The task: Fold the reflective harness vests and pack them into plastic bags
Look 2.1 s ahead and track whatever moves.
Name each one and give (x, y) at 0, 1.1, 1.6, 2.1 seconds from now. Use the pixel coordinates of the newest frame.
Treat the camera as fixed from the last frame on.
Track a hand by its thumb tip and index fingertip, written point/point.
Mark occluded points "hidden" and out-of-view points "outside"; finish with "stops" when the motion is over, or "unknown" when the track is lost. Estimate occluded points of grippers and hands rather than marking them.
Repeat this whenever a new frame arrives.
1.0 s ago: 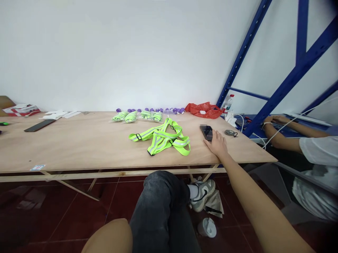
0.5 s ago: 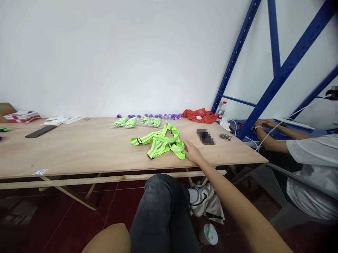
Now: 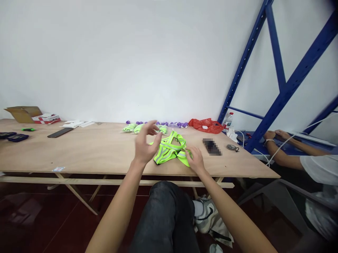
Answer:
neon yellow reflective harness vest: (170, 150) (167, 151) (167, 150) (162, 146)
left hand: (159, 135)/(157, 124) (149, 150)/(150, 144) (161, 133)/(159, 136) unknown
right hand: (186, 152)/(184, 150) (187, 153)/(191, 158) (187, 155)/(187, 155) (188, 154)/(186, 155)

